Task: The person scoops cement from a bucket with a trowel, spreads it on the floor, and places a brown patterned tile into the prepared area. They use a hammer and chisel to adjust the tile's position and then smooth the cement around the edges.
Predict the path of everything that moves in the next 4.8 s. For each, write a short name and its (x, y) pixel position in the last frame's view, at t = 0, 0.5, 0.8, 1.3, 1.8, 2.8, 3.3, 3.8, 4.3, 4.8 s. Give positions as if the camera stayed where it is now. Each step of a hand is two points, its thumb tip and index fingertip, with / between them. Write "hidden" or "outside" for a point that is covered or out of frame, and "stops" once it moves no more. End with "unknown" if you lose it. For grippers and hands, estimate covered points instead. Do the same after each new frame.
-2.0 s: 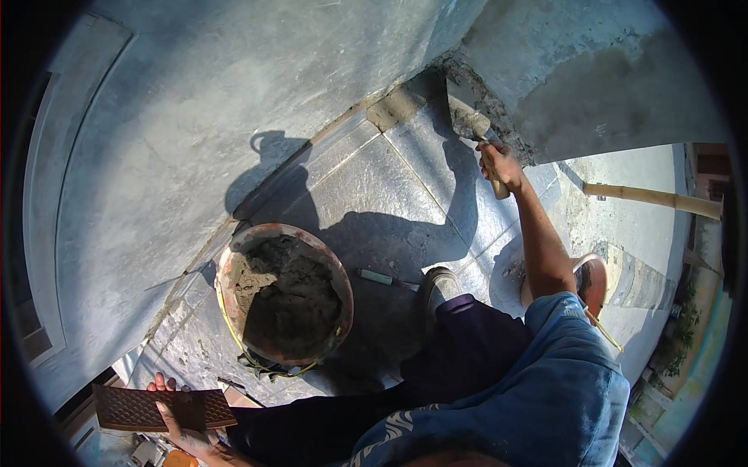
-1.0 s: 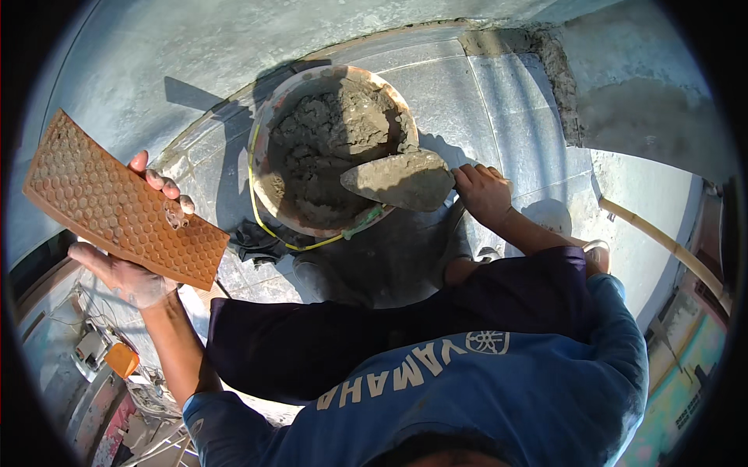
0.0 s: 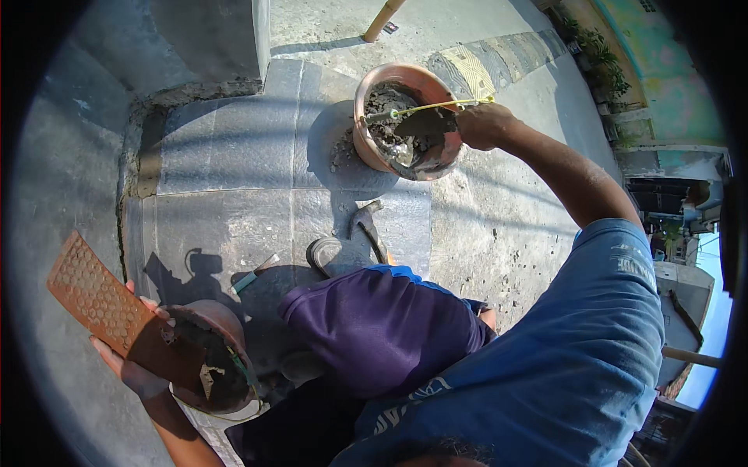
brown patterned tile with grey face: (126, 318) (164, 210) (198, 189) (277, 170) (303, 176) (357, 162) (355, 164) (292, 172) (277, 192) (270, 189)
wooden-handled trowel: (425, 124) (409, 151) (415, 149) (445, 154) (447, 166) (462, 179) (427, 156) (400, 90) (356, 118) (323, 112)
left hand: (91, 331)/(125, 282) (116, 217)/(184, 192) (153, 187)/(212, 172) (239, 154)/(288, 156) (276, 149)/(317, 157) (331, 122)/(382, 142) (334, 125)/(382, 143) (263, 137)/(312, 146) (249, 158)/(295, 160) (241, 156)/(287, 153)
right hand: (470, 137)/(473, 137) (447, 157)/(443, 160) (453, 157)/(453, 157) (478, 178)/(486, 180) (479, 211)/(476, 211) (466, 205)/(465, 191) (440, 190)/(439, 174) (470, 134)/(469, 115) (424, 130)/(432, 122) (394, 104)/(404, 99)

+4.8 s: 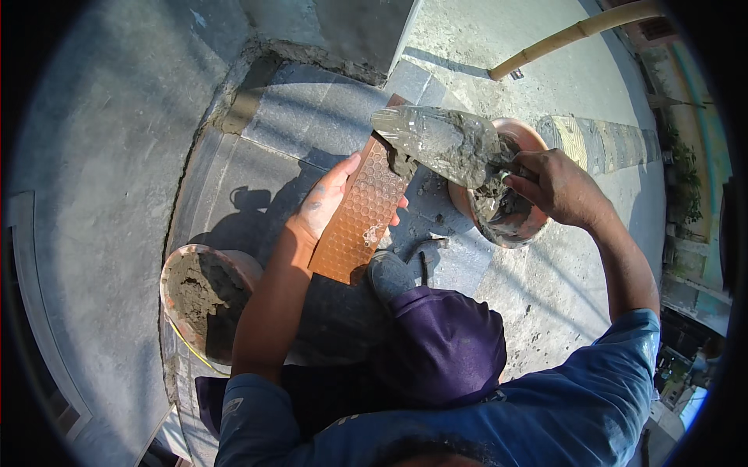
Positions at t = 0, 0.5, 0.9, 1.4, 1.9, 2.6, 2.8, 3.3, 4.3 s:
brown patterned tile with grey face: (367, 196) (370, 182) (350, 143) (305, 127) (286, 138) (261, 132) (291, 126) (441, 134) (449, 147)
wooden-handled trowel: (446, 146) (438, 143) (388, 188) (381, 222) (443, 174) (401, 221) (438, 199) (527, 249) (536, 241)
left hand: (352, 151)/(397, 170) (342, 134)/(394, 151) (301, 126)/(356, 119) (251, 112)/(307, 95) (235, 122)/(279, 100) (208, 132)/(249, 98) (237, 118)/(284, 91) (401, 117)/(444, 111) (421, 144)/(445, 126)
right hand: (514, 174)/(522, 171) (495, 177)/(503, 179) (453, 214)/(468, 211) (449, 249)/(462, 238) (497, 222)/(505, 226) (452, 259)/(465, 254) (489, 251)/(501, 237) (544, 299)/(552, 302) (546, 279)/(554, 288)

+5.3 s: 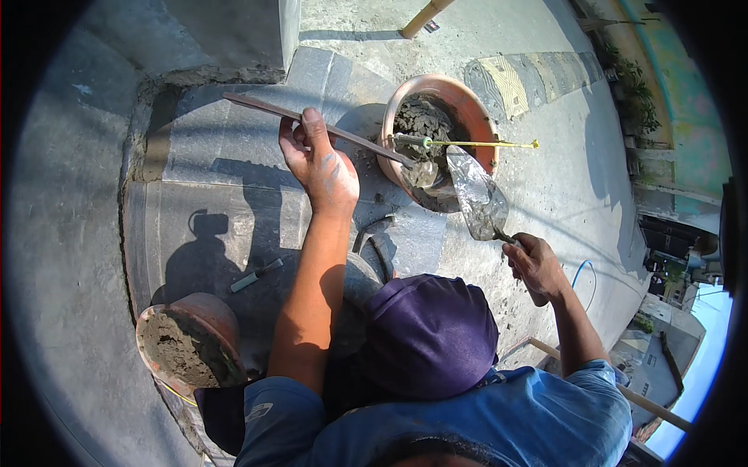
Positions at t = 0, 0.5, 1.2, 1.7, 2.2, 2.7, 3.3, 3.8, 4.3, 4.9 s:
brown patterned tile with grey face: (324, 127) (362, 145) (362, 140) (183, 95) (174, 134) stops
wooden-handled trowel: (479, 198) (467, 212) (474, 195) (432, 163) hidden hidden hidden hidden hidden hidden
left hand: (306, 112)/(302, 108) (406, 143)/(339, 144) (425, 148)/(350, 141) (216, 119)/(156, 121) (191, 124)/(172, 107) (172, 117)/(161, 107) (171, 120)/(161, 112) (174, 126)/(159, 115) (171, 127)/(164, 118) (179, 125)/(164, 120)
right hand: (504, 244)/(510, 258) (489, 257)/(493, 274) (497, 236)/(501, 250) (447, 196)/(454, 181) (222, 137)/(229, 116) (228, 147)/(231, 123) (229, 150)/(232, 126) stops

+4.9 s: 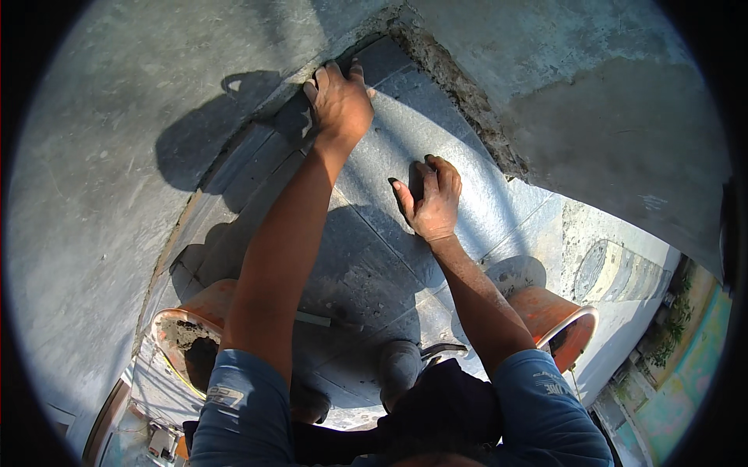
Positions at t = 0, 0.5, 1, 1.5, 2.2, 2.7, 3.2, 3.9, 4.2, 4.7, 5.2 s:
left hand: (367, 89)/(353, 63) (366, 88)/(349, 63) (360, 92)/(349, 63) (302, 142)/(295, 140) (301, 138)/(298, 142) (299, 139)/(298, 142) (296, 140)/(295, 142) (299, 140)/(297, 141) stops
right hand: (395, 185)/(421, 164) (394, 186)/(419, 164) (393, 186)/(417, 164) (413, 80)/(431, 73) (396, 62)/(421, 58) (386, 67)/(414, 60) (381, 73)/(406, 63) (368, 86)/(414, 60) (365, 89)/(417, 64) (364, 83)/(419, 66) (368, 77)/(414, 61)

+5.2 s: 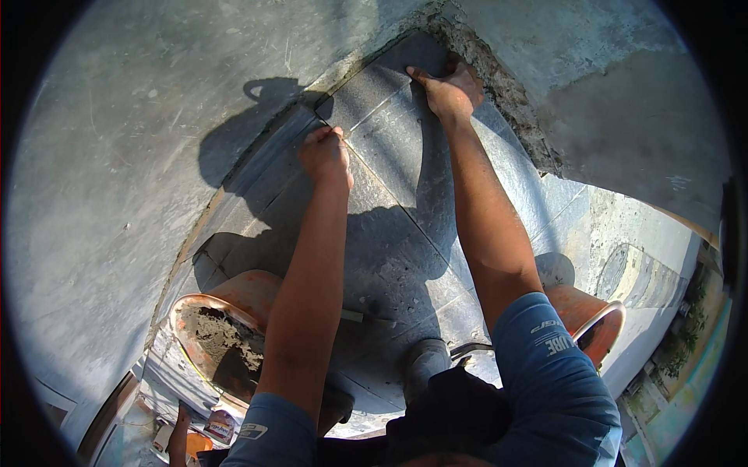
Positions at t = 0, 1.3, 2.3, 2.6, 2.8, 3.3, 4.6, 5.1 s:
brown patterned tile with grey face: (382, 79) (382, 81) (426, 166) (481, 241) (487, 250) (504, 263) stops
claw hammer with orange grip: (464, 355) (464, 355) (464, 355) (464, 355) (464, 355) (464, 355) (498, 359) (600, 284)
chisel with pale green handle: (362, 318) (362, 318) (362, 318) (362, 318) (362, 318) (362, 318) (418, 230) (401, 166)
left hand: (337, 129)/(333, 127) (341, 129)/(334, 126) (384, 245)/(380, 237) (422, 297)/(429, 300) (433, 305)/(437, 307) (469, 301)/(470, 299) (416, 212)/(406, 187) (410, 131)/(398, 143)
right hand: (407, 72)/(449, 60) (401, 70)/(451, 60) (484, 146)/(432, 150) (524, 227)/(468, 208) (538, 241)/(482, 215) (557, 266)/(512, 241) (485, 376)/(496, 362) (567, 303)/(568, 287)

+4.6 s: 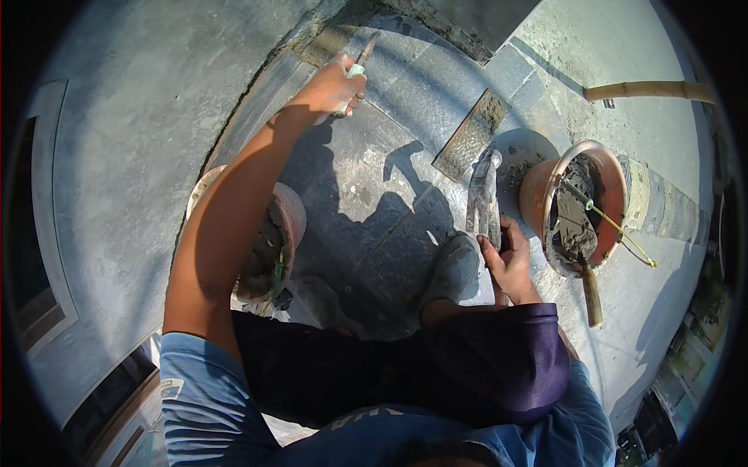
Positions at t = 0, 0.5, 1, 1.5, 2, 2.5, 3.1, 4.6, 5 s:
claw hammer with orange grip: (489, 216) (503, 58) (418, 44) (393, 71) (395, 71) (404, 76) (407, 72) (373, 64) (390, 72)
chisel with pale green handle: (355, 72) (340, 47) (374, 15) (383, 25) (387, 30) (388, 26) (386, 25) (369, 6) (386, 21)
left hand: (363, 81)/(357, 73) (351, 40)/(347, 51) (380, 9)/(380, 17) (384, 16)/(380, 22) (382, 37)/(378, 29) (374, 42)/(374, 35) (380, 38)/(379, 22) (367, 39)/(373, 31) (374, 35)/(376, 23)
right hand: (482, 241)/(489, 222) (473, 70)/(476, 68) (392, 54)/(398, 65) (372, 66)/(368, 79) (375, 66)/(369, 80) (377, 63)/(372, 75) (378, 62)/(376, 74) (356, 64)/(355, 76) (359, 61)/(355, 73)

